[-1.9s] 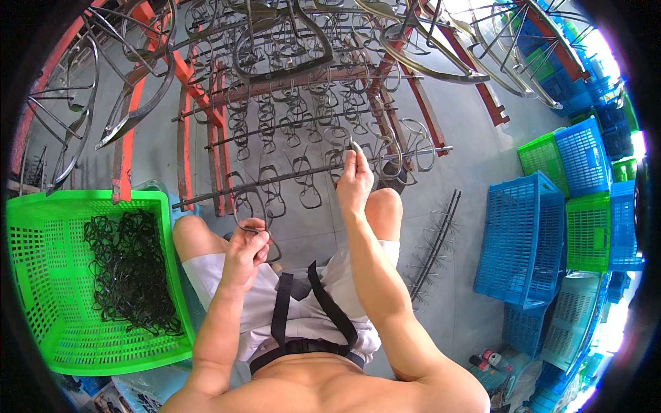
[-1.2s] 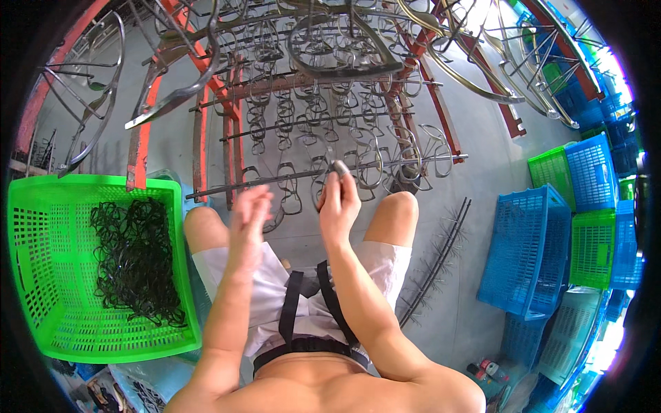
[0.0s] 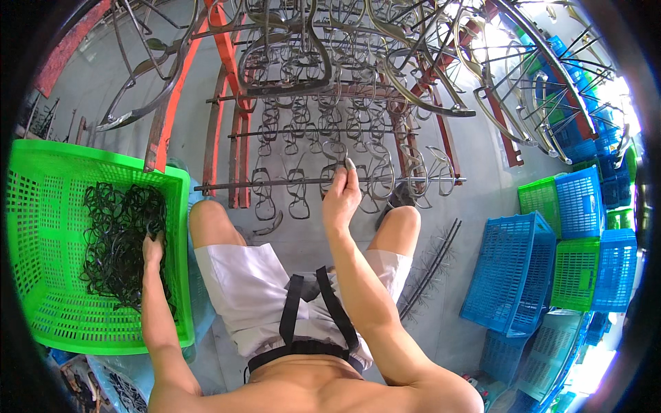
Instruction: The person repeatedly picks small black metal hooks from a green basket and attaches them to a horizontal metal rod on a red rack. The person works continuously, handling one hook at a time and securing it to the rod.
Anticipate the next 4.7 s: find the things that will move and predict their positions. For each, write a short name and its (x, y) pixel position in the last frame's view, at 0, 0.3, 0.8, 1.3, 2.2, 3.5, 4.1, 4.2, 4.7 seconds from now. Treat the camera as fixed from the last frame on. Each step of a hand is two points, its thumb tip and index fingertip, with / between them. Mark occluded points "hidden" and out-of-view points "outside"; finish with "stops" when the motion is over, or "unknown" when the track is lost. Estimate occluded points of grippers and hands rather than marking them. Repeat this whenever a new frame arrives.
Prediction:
dark eyeglass frame: (337, 163) (337, 167) (336, 173) (335, 180) stops
dark eyeglass frame: hidden (125, 245) (193, 256) (270, 221) (303, 181) (293, 176) (289, 174) (288, 174) (295, 175)
dark eyeglass frame: hidden hidden (200, 297) (200, 250) (220, 209) (255, 212) stops
left hand: (157, 233)/(154, 234) (126, 242)/(127, 241) (195, 286)/(200, 286) (195, 227)/(208, 220) (233, 199)/(228, 194) (265, 215)/(260, 207) (253, 213)/(260, 204) (253, 211)/(262, 201) (253, 206)/(265, 196)
right hand: (340, 171)/(340, 166) (345, 172)/(342, 174) (232, 235)/(229, 205) (287, 206)/(279, 205) (312, 179)/(309, 175) (299, 173)/(292, 181) (297, 175)/(299, 168) (294, 174)/(299, 165) (305, 177)/(298, 180)

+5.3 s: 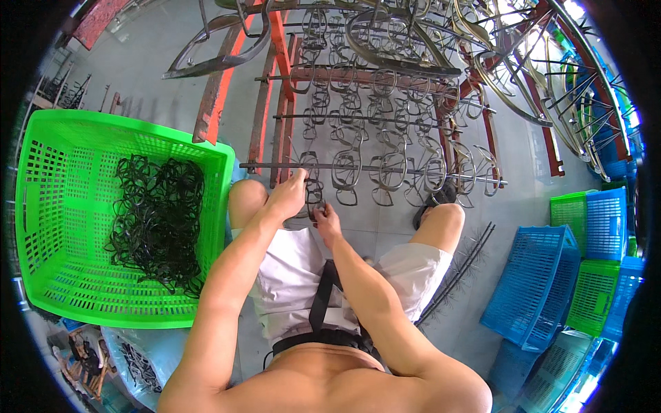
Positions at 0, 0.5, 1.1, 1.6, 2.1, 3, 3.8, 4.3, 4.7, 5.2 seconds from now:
dark metal rod with wire prongs: (376, 169) (376, 169) (376, 169) (376, 169) (376, 169) (386, 169) (418, 149) (432, 81) hidden hidden
dark metal rod with wire prongs: (461, 277) (461, 277) (461, 277) (461, 277) (461, 277) (461, 277) (461, 277) (461, 277) (461, 277) (441, 274)
dark eyeglass frame: (306, 196) (311, 203) (316, 222) (311, 161) (305, 160) hidden (231, 123) hidden hidden hidden
left hand: (301, 186)/(303, 177) (294, 191)/(300, 183) (283, 209)/(291, 209) (286, 156)/(290, 154) (286, 159)/(291, 157) (272, 168)/(269, 156) (217, 145)/(216, 127) (212, 76)/(212, 64) (177, 73)/(170, 78) (137, 91)/(143, 75)
right hand: (317, 210)/(320, 207) (329, 226)/(330, 221) (331, 225)/(316, 225) (315, 167)/(317, 157) (309, 164)/(310, 155) (436, 234)/(431, 224) (551, 190)/(557, 178) (543, 132)/(544, 121) (527, 255)/(530, 256) (396, 326)/(398, 333)

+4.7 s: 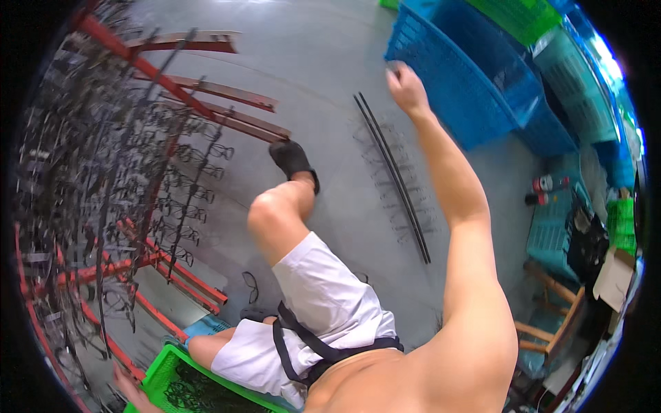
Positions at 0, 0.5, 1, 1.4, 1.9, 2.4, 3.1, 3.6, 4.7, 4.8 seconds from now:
dark metal rod with wire prongs: (400, 176) (389, 174) (387, 145) (413, 101) (432, 188) (279, 207) (224, 215) (239, 190) (226, 216) (226, 216)
left hand: (113, 354)/(116, 356) (120, 375)/(112, 365) (111, 368)/(115, 365) (165, 373)/(162, 369) (306, 132)/(312, 138) (171, 304)/(182, 301) (189, 333)/(191, 329) (235, 385)/(237, 386) outside outside
right hand: (394, 85)/(400, 79) (414, 250)/(426, 249) (404, 195)/(404, 201) (434, 184)/(437, 192) (497, 316)/(502, 314) (496, 100)/(494, 85) (275, 100)/(271, 96) (291, 98)/(280, 87) (234, 373)/(231, 368) (230, 379)/(226, 375)

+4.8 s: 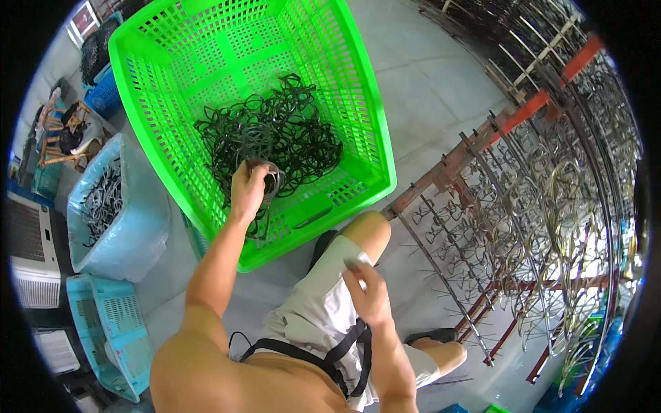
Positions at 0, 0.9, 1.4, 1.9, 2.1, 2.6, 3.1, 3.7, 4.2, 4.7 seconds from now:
dark eyeglass frame: hidden (465, 345) (490, 358) (492, 355) (493, 353) (492, 353) (493, 348) stops
dark eyeglass frame: (257, 162) (375, 299) (420, 343) (411, 351) (411, 352) (408, 338) (413, 339) (442, 350) (443, 353) (441, 356)
left hand: (266, 169)/(270, 169) (366, 277)/(375, 277) (405, 330)/(402, 332) (400, 331)/(402, 329) (399, 330)/(403, 329) (394, 316)/(401, 316) (398, 319)/(402, 319) (425, 331)/(426, 331) (426, 336)/(426, 337) (424, 337)/(425, 337)
right hand: (352, 278)/(355, 270) (465, 342)/(465, 337) (487, 368)/(487, 363) (490, 363)/(490, 359) (491, 361)/(491, 356) (492, 360)/(492, 357) (492, 354)/(492, 350) (492, 354)/(491, 350) (495, 354)/(494, 351) (497, 354)/(496, 350)

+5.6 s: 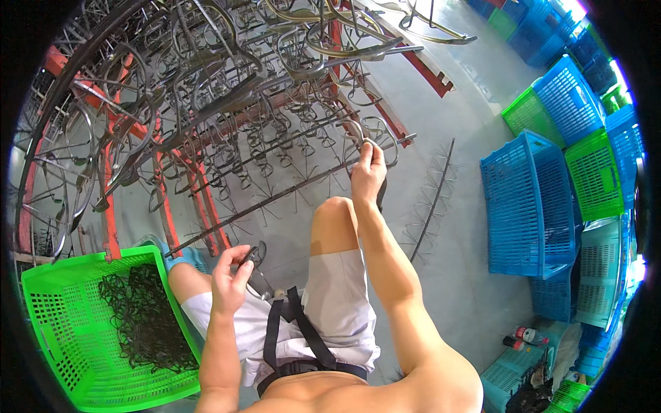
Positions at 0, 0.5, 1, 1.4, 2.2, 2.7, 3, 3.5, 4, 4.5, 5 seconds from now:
dark eyeglass frame: (356, 150) (345, 148) (337, 152) (348, 153) stops
dark eyeglass frame: (255, 274) (243, 264) (254, 259) (258, 266) (321, 161) (318, 164) (317, 166) (321, 164) (314, 168) (305, 174) (305, 174)
dark eyeglass frame: hidden hidden hidden hidden hidden hidden hidden (150, 312) (138, 315) (194, 298) (258, 220)
dark eyeglass frame: hidden hidden hidden hidden hidden hidden hidden hidden (148, 320) (193, 310) (198, 269)
left hand: (248, 263)/(245, 247) (228, 274)/(234, 260) (235, 275)/(232, 255) (228, 264)/(239, 258) (158, 289)/(154, 288) (174, 309)/(174, 313) (173, 310)/(173, 313) (147, 314)/(154, 317) (149, 329)/(156, 325) (185, 302)/(201, 313) (185, 274)/(200, 272)
right hand: (365, 145)/(360, 143) (361, 142)/(353, 146) (346, 145)/(345, 143) (338, 169)/(348, 153) (325, 160)/(320, 161) (323, 155)/(319, 159) (318, 159)/(312, 158) (320, 156)/(319, 157) (207, 266)/(205, 251) (221, 272)/(234, 245) (259, 223)/(255, 218)

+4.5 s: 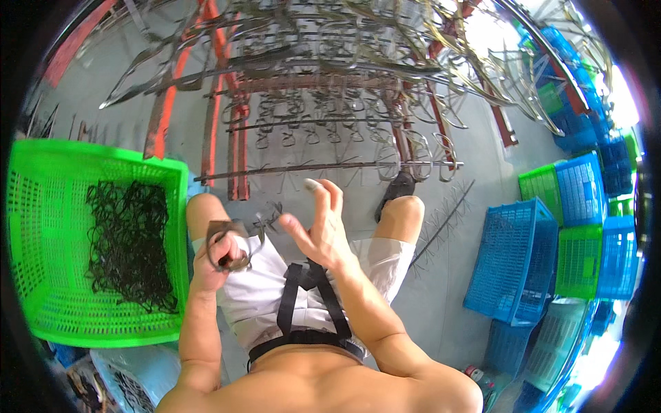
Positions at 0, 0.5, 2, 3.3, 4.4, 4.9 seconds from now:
dark eyeglass frame: (243, 235) (339, 180) (345, 157) (345, 157) hidden hidden
dark eyeglass frame: (226, 248) (247, 205) (277, 224) (302, 154) (325, 158) hidden
left hand: (222, 236)/(233, 254) (228, 205)/(249, 209) (258, 223)/(264, 227) (285, 165)/(293, 164) (167, 226)/(159, 216) (182, 223)/(161, 215)
right hand: (285, 216)/(307, 194) (331, 184)/(326, 177) (333, 176)/(348, 160) (306, 156)/(308, 153) (331, 152)/(326, 161) (235, 225)/(235, 199)

